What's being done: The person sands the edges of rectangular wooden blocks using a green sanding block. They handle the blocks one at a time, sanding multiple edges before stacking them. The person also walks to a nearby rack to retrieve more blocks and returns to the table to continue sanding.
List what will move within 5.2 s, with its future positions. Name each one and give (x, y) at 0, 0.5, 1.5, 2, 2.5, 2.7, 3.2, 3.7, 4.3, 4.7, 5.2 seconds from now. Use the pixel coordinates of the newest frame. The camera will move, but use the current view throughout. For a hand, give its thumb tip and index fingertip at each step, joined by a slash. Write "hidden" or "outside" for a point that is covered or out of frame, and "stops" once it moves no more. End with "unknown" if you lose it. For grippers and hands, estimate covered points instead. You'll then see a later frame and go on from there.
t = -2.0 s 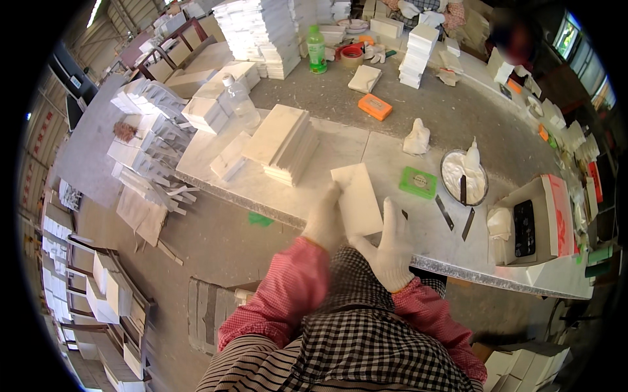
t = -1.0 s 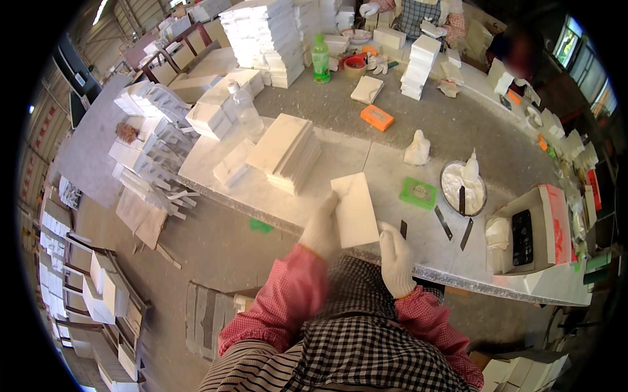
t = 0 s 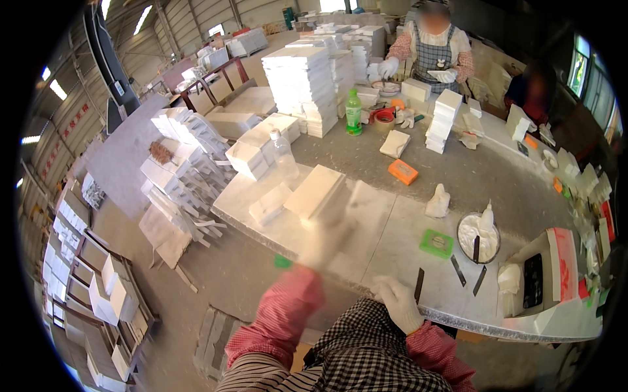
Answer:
white veined rectangular tile: (330, 235) hidden hidden hidden (268, 193) (268, 193) (268, 193) (268, 193) (268, 193) hidden hidden
stack of white rectangular tiles: (316, 193) (316, 193) (316, 193) (316, 193) (320, 186) (323, 185) (322, 186) (313, 175) (327, 180) (332, 187) (336, 187)
left hand: (345, 221)/(344, 211) (300, 179)/(294, 178) (324, 191)/(308, 190) (323, 200)/(306, 195) (325, 197)/(318, 197) (323, 196)/(317, 199) (327, 194)/(323, 210) (317, 191)/(328, 194) (313, 208)/(317, 181) (313, 216)/(325, 183) (291, 197)/(291, 169)
right hand: (383, 285)/(377, 280) (379, 291)/(377, 288) (375, 293)/(375, 288) (359, 249)/(354, 245) (336, 214)/(334, 217) (341, 218)/(339, 221) (338, 208)/(337, 219) (319, 197)/(314, 202) (343, 220)/(358, 208) (324, 220)/(360, 186) (323, 217)/(360, 183)

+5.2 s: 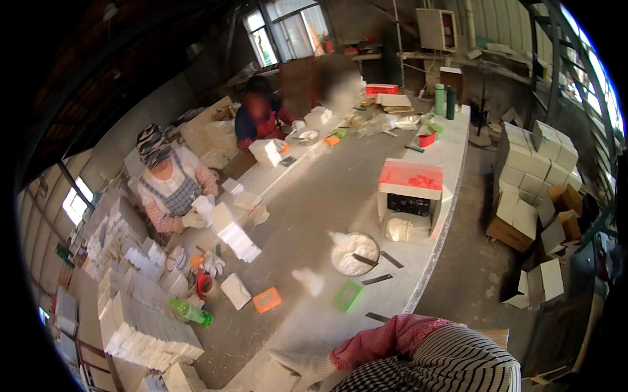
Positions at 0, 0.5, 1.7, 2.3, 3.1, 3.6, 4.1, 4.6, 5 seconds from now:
stack of white rectangular tiles: (276, 375) (275, 384) (281, 300) (269, 232) stops
left hand: outside outside/(243, 385) (284, 312)/(269, 302) (264, 226)/(265, 229) (268, 247)/(263, 251) (257, 309)/(252, 310) (274, 384)/(274, 384) (276, 376)/(284, 379) (277, 373)/(286, 375)
right hand: (297, 389)/(271, 349) (298, 390)/(274, 352) (372, 335)/(363, 330) (368, 328)/(364, 327) (363, 328)/(357, 325) (375, 319)/(368, 315) (340, 351)/(332, 348) (305, 386)/(298, 374) (313, 381)/(302, 377)

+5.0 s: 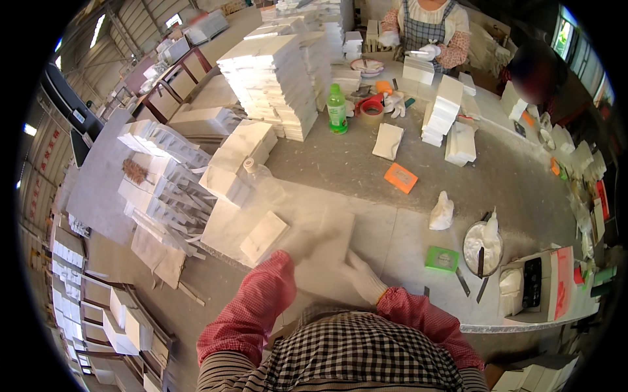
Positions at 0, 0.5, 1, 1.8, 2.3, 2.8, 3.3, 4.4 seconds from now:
stack of white rectangular tiles: (334, 237) (348, 244) (351, 243) (357, 252) (369, 270) (465, 182) (472, 131) (466, 131)
left hand: (334, 228)/(333, 234) (365, 257)/(332, 243) (357, 265)/(328, 234) (358, 260)/(329, 242) (373, 242)/(369, 243) (431, 211)/(426, 199) (411, 242)/(410, 223) (466, 163)/(458, 144)
right hand: (338, 264)/(336, 249) (371, 259)/(368, 252) (378, 219)/(364, 213) (353, 228)/(348, 216) (387, 237)/(377, 236) (473, 175)/(462, 174) (478, 122)/(469, 125) (481, 128)/(463, 130)

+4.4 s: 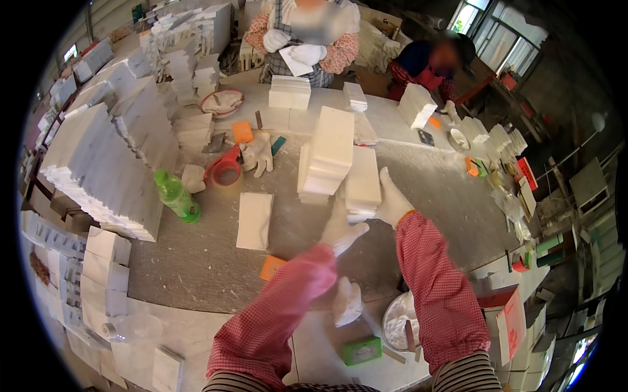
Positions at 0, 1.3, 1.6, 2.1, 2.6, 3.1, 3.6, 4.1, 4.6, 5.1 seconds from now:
white veined rectangular tile: (167, 369) (167, 369) (168, 365) (171, 361) (189, 361) hidden hidden hidden hidden hidden
thin stack of white veined tiles: (170, 370) (170, 370) (172, 365) (175, 361) (191, 360) hidden hidden hidden hidden hidden
stack of white rectangular tiles: (362, 181) (342, 234) (342, 234) (342, 234) (342, 234) hidden hidden hidden hidden hidden
left hand: (367, 222)/(351, 195) (225, 362)/(211, 348) (171, 369)/(151, 361) (187, 375)/(170, 368) (189, 372)/(185, 364) (184, 370)/(164, 354) (165, 377)/(158, 365) outside unknown
right hand: (382, 168)/(356, 173) (275, 317)/(269, 307) (256, 380)/(247, 371) (244, 390)/(241, 382) (190, 371)/(185, 347) (186, 339)/(180, 332) (136, 371)/(140, 356) outside unknown

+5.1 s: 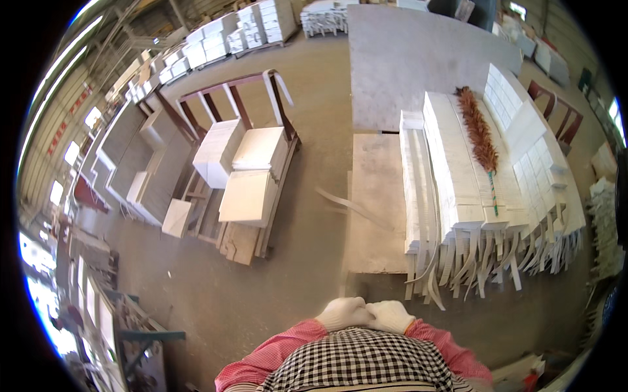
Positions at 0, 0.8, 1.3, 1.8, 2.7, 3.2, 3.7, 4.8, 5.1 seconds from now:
white veined rectangular tile: hidden (405, 173) (412, 140) (413, 132) (416, 130) (416, 130) (416, 130) hidden hidden
thin stack of white veined tiles: hidden (406, 173) (412, 140) (413, 131) (416, 129) (416, 129) (416, 129) hidden hidden
left hand: (371, 319)/(359, 312) (344, 212)/(339, 209) (339, 195)/(335, 191) (343, 191)/(338, 188) (346, 179)/(341, 177) (342, 190)/(336, 189) (329, 181)/(324, 182) (378, 268)/(373, 260) (432, 286)/(423, 282)
right hand: (365, 319)/(370, 312) (412, 172)/(414, 167) (419, 138)/(418, 135) (419, 128)/(418, 128) (400, 132)/(402, 139) (359, 154)/(359, 160) (363, 265)/(366, 272) (317, 334)/(318, 334) (388, 350)/(390, 351)

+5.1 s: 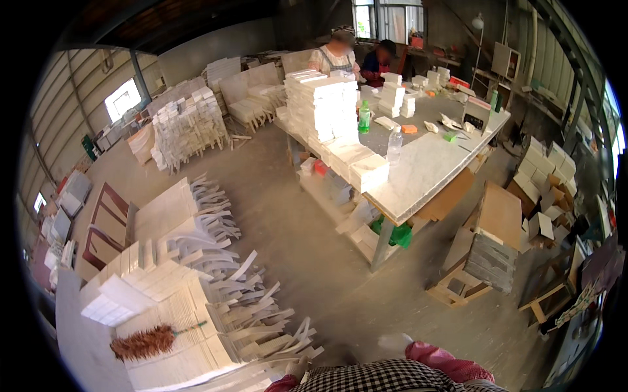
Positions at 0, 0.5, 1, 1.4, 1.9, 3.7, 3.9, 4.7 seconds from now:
left hand: (305, 357)/(307, 363) (316, 305)/(316, 307) (274, 283)/(273, 290) (244, 232)/(245, 237) (229, 208)/(226, 214) (232, 133)/(232, 136) (233, 127)/(233, 129) (254, 93)/(252, 95)
right hand: (381, 349)/(379, 344) (353, 268)/(354, 266) (285, 199)/(285, 200) (299, 203)/(302, 205) (288, 189)/(290, 192) (261, 110)/(262, 112) (267, 115)/(268, 117) (273, 100)/(273, 101)

